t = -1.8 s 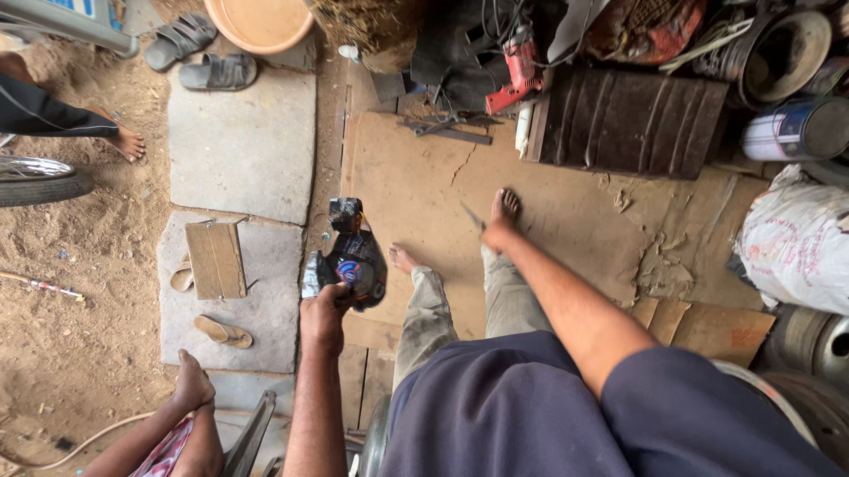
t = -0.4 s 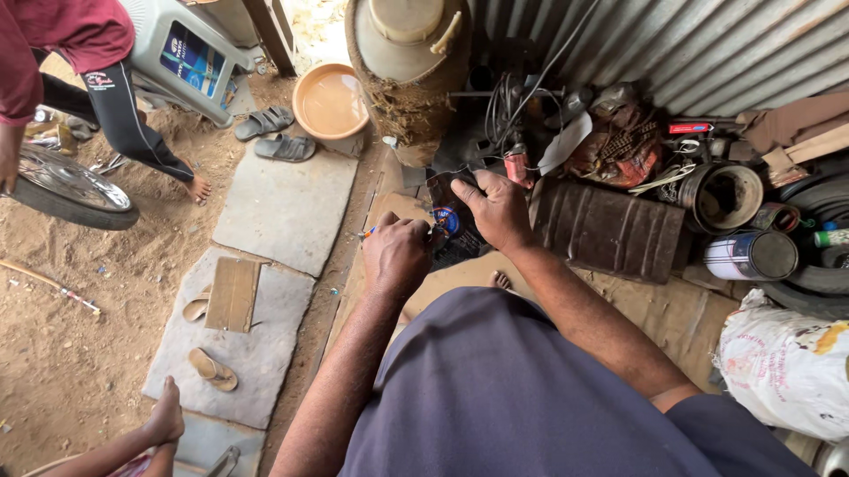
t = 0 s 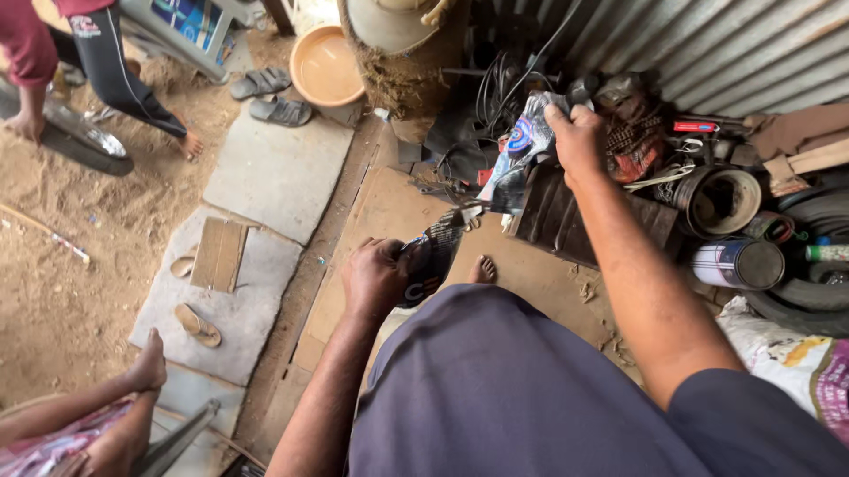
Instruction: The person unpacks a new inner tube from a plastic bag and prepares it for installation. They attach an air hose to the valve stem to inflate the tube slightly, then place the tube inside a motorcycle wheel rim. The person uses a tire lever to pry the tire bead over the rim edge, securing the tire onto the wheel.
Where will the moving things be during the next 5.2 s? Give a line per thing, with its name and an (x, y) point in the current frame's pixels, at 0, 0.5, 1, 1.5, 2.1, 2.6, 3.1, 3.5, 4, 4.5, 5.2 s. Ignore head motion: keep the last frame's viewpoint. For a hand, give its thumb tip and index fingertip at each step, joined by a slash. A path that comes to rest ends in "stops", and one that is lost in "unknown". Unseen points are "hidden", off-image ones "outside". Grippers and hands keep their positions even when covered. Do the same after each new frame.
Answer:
black CEAT plastic bag: (427, 258) (454, 253) (358, 319) (356, 307) (360, 291) (404, 274) (413, 267) (337, 247) (374, 317) stops
black inner tube with blue stripe: hidden hidden hidden hidden hidden hidden hidden (466, 251) (472, 236) (434, 263) (413, 233)
torn silvery plastic strip: (520, 143) (538, 224) stops
left hand: (410, 253)/(403, 253) (428, 254)/(410, 260) (396, 268)/(389, 266) (399, 304)/(392, 279) (382, 269)/(389, 253) (388, 268)/(392, 266) (409, 261)/(406, 252) (330, 240)/(329, 242) (411, 260)/(410, 254) (413, 257)/(410, 235) (312, 275)/(324, 270)
right hand: (548, 107)/(551, 125) (460, 226)/(446, 224) (440, 294)/(429, 278) (436, 302)/(431, 292) (455, 253)/(442, 246) (483, 233)/(474, 243) (500, 218)/(491, 225) (500, 248)/(495, 252) (503, 257)/(493, 250) (463, 271)/(459, 251) (487, 189)/(474, 176)

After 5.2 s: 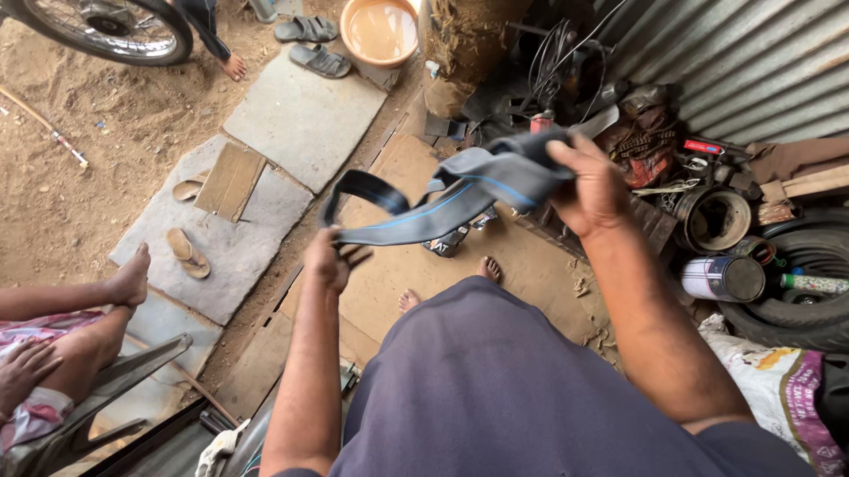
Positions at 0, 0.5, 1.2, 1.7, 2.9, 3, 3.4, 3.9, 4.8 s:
black inner tube with blue stripe: (458, 196) (474, 190) (461, 128) (452, 187) (494, 217) (524, 222) (547, 275) (528, 251) (411, 241)
left hand: (337, 228)/(346, 229) (396, 225)/(380, 191) (356, 232)/(334, 248) (380, 199)/(409, 194) (494, 218)/(492, 221) (527, 227)/(524, 231) (552, 280)/(547, 287) (542, 238)/(539, 243) (403, 209)/(415, 216)
right hand: (556, 150)/(543, 138) (443, 151)/(427, 140) (519, 37)/(498, 6) (490, 164)/(482, 141) (504, 232)/(503, 237) (529, 251)/(528, 249) (543, 302)/(540, 298) (557, 264)/(559, 256) (422, 230)/(417, 222)

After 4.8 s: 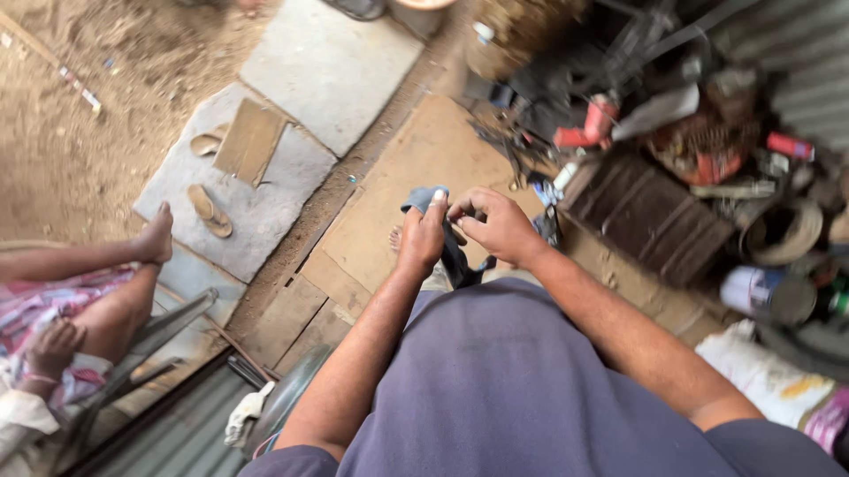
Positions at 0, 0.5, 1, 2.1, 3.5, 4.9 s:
black inner tube with blue stripe: (444, 232) (292, 157) (293, 104) (279, 51) outside outside
left hand: (440, 194)/(452, 202) (304, 138)/(327, 152) (280, 71)/(300, 84) (262, 18)/(284, 35) outside outside
right hand: (460, 222)/(455, 211) (343, 156)/(320, 153) (330, 81)/(311, 79) (285, 30)/(289, 33) outside outside

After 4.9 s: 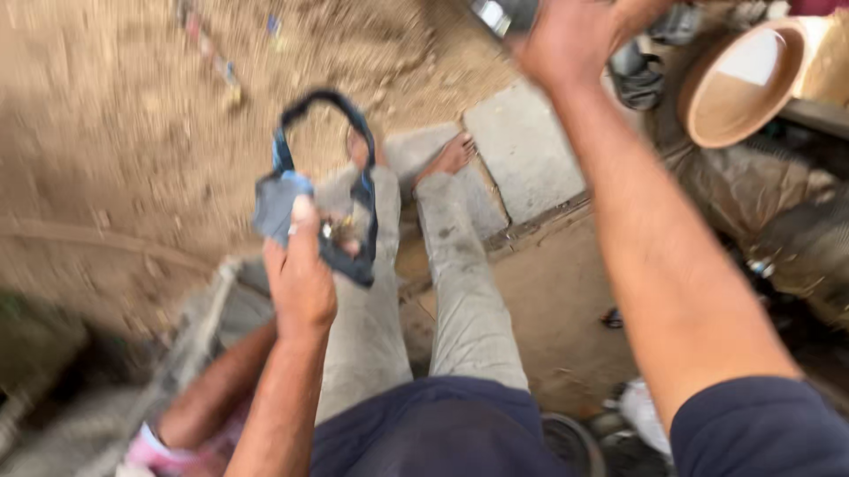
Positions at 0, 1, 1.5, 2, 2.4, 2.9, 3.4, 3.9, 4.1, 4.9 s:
black inner tube with blue stripe: (302, 199) (600, 161) (481, 56) outside (703, 63) (692, 251) (626, 216) (583, 187) (583, 156) (593, 118)
spoked motorcycle wheel with tire: (501, 16) (615, 205) (584, 195) (589, 189) stops
left hand: (301, 204)/(315, 190) (610, 170)/(594, 156) (515, 175)/(508, 174) (475, 156)/(472, 155) (623, 166)/(616, 174) (800, 239)/(756, 248) (710, 193)/(698, 192) (655, 167)/(653, 167) (629, 144)/(621, 140) (621, 133)/(603, 125)
right hand: (512, 44)/(549, 12) (575, 259)/(567, 263) (504, 220)/(495, 220) (458, 259)/(471, 262) (498, 281)/(513, 287) (535, 305)/(544, 311) (551, 320)/(555, 322) (655, 240)/(660, 231) (622, 154)/(609, 156) (600, 163)/(607, 155)

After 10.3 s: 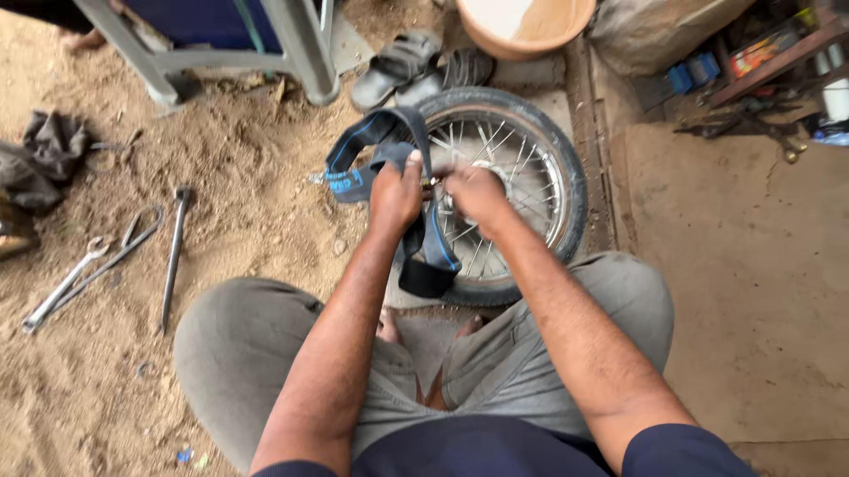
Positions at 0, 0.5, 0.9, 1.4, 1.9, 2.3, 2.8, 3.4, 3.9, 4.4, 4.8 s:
black inner tube with blue stripe: (391, 172) (389, 178) (386, 173) (387, 171) (387, 169) (388, 173) (388, 173) (390, 171) (392, 169) (397, 174) (485, 151)
small metal valve nuts: hidden hidden hidden hidden hidden hidden hidden hidden hidden (481, 178) (699, 133)
left hand: (416, 153)/(404, 171) (413, 158)/(409, 175) (414, 155)/(411, 170) (415, 151)/(410, 171) (413, 151)/(412, 167) (413, 155)/(412, 167) (414, 153)/(413, 168) (416, 153)/(412, 168) (419, 152)/(419, 174) (421, 148)/(425, 166) (469, 108)/(504, 86)
right hand: (444, 186)/(431, 176) (435, 178)/(431, 172) (436, 182)/(431, 177) (441, 174)/(437, 171) (438, 177)/(435, 174) (437, 178)/(431, 180) (437, 175)/(428, 185) (435, 183)/(433, 175) (426, 180)/(427, 191) (487, 160)/(473, 166) (716, 117)/(703, 121)

